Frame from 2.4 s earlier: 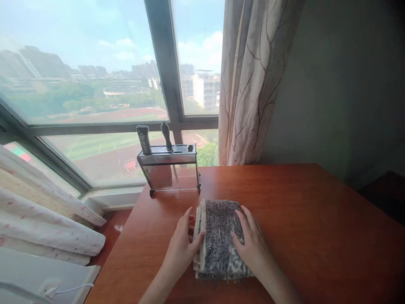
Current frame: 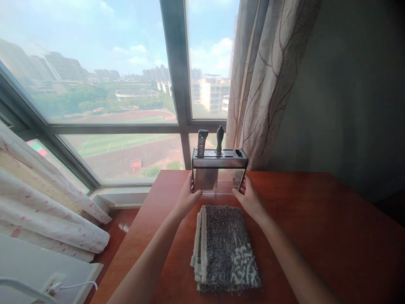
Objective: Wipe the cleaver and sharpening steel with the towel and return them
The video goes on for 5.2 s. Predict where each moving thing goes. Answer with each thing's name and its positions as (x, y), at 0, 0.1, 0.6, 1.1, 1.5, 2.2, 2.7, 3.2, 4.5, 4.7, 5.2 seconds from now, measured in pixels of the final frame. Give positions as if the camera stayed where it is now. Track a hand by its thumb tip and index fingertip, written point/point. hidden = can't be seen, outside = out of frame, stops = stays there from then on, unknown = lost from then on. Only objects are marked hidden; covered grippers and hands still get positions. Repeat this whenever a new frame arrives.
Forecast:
clear knife holder with metal top: (219, 171) (223, 172) (233, 172) stops
cleaver with black handle: (204, 166) (208, 167) (220, 167) (223, 166) (223, 165) (224, 163) (226, 151) (228, 133) (228, 130) (220, 171) (221, 210)
sharpening steel with black handle: (218, 153) (222, 153) (235, 150) stops
left hand: (201, 192)/(201, 171) (204, 193)/(203, 170) (213, 155)/(206, 140) (224, 147)/(221, 143) (224, 145)/(221, 142) (225, 144)/(221, 141) (225, 131)/(223, 128) (225, 112)/(223, 106) (197, 110)/(194, 104) (193, 156)/(189, 147) (192, 192)/(191, 184)

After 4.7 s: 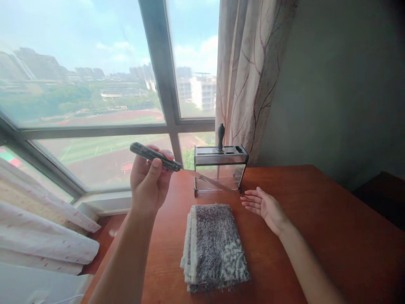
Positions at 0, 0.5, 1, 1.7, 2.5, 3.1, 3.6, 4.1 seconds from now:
cleaver with black handle: (193, 173) (201, 212) (205, 225) (201, 228) (185, 232) (191, 232) (194, 231) (195, 232)
sharpening steel with black handle: (220, 149) (220, 149) (220, 149) (220, 149) (220, 149) (220, 149) (218, 146) (221, 130)
gray patterned towel: (215, 247) (215, 247) (215, 247) (215, 247) (219, 245) stops
left hand: (163, 159)/(158, 151) (169, 197)/(168, 188) (172, 218)/(173, 213) (183, 235)/(182, 238) (172, 250)/(173, 251) (180, 251)/(183, 253) (184, 249)/(188, 251) (187, 248)/(189, 249)
right hand: (256, 188)/(245, 193) (232, 212)/(228, 210) (232, 210)/(231, 204) (231, 196)/(229, 195) (231, 229)/(232, 214) (218, 143)/(223, 133) (216, 130)/(218, 129) (218, 109)/(220, 107)

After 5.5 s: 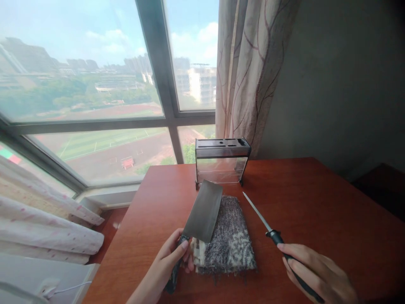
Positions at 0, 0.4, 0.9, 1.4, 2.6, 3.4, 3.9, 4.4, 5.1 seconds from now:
cleaver with black handle: (199, 222) (200, 222) (200, 224) (194, 223) (192, 232) (205, 254) (189, 272) (206, 246) (201, 243)
sharpening steel with black handle: hidden (255, 237) (254, 236) (260, 281) stops
gray patterned towel: (226, 235) (226, 235) (226, 235) (221, 230) (234, 227) (215, 217) (205, 222) (213, 212) (211, 214)
left hand: (191, 241)/(193, 242) (192, 244)/(193, 245) (193, 243)/(194, 244) (185, 244)/(186, 247) (185, 257)/(184, 257) (206, 273)/(200, 253) (200, 261)/(196, 246) (200, 269)/(195, 249) (200, 261)/(199, 247)

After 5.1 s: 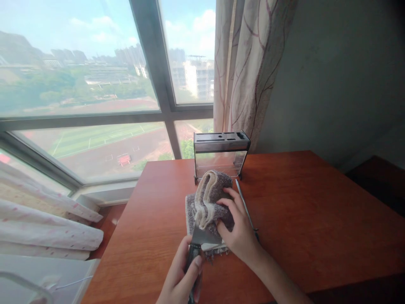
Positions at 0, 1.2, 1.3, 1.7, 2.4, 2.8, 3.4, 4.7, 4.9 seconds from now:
cleaver with black handle: (202, 236) (200, 243) (204, 239) (205, 236) (199, 222) (193, 215) (180, 211) (160, 209) (164, 208)
gray patterned towel: (211, 208) (214, 217) (218, 211) (224, 209) (225, 214) (227, 213) (214, 210) stops
left hand: (202, 254)/(200, 241) (200, 261)/(199, 244) (199, 263)/(200, 249) (198, 263)/(200, 271) (194, 252)/(197, 259) (186, 249)/(187, 252) (171, 244)/(173, 248) (155, 242)/(157, 242) (157, 243)/(160, 242)
right hand: (220, 219)/(217, 206) (224, 198)/(222, 196) (227, 193)/(225, 191) (231, 196)/(229, 193) (230, 202)/(229, 198) (236, 199)/(233, 195) (223, 201)/(227, 183) (213, 218)/(203, 205) (215, 211)/(207, 205)

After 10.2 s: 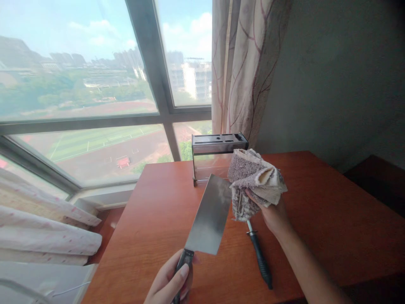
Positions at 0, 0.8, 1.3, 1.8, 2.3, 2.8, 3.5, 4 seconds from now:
cleaver with black handle: hidden (203, 223) (214, 176) (211, 227) (218, 215) (219, 217) (221, 210) (220, 216)
gray patterned towel: (253, 183) (223, 205) (214, 222) (242, 205) (244, 206) (246, 197) (242, 199) (256, 181)
right hand: (246, 191)/(254, 171) (229, 222)/(225, 187) (220, 242)/(214, 204) (243, 205)/(241, 193) (240, 202)/(243, 190) (244, 192)/(248, 181) (244, 193)/(245, 183) (252, 187)/(257, 175)

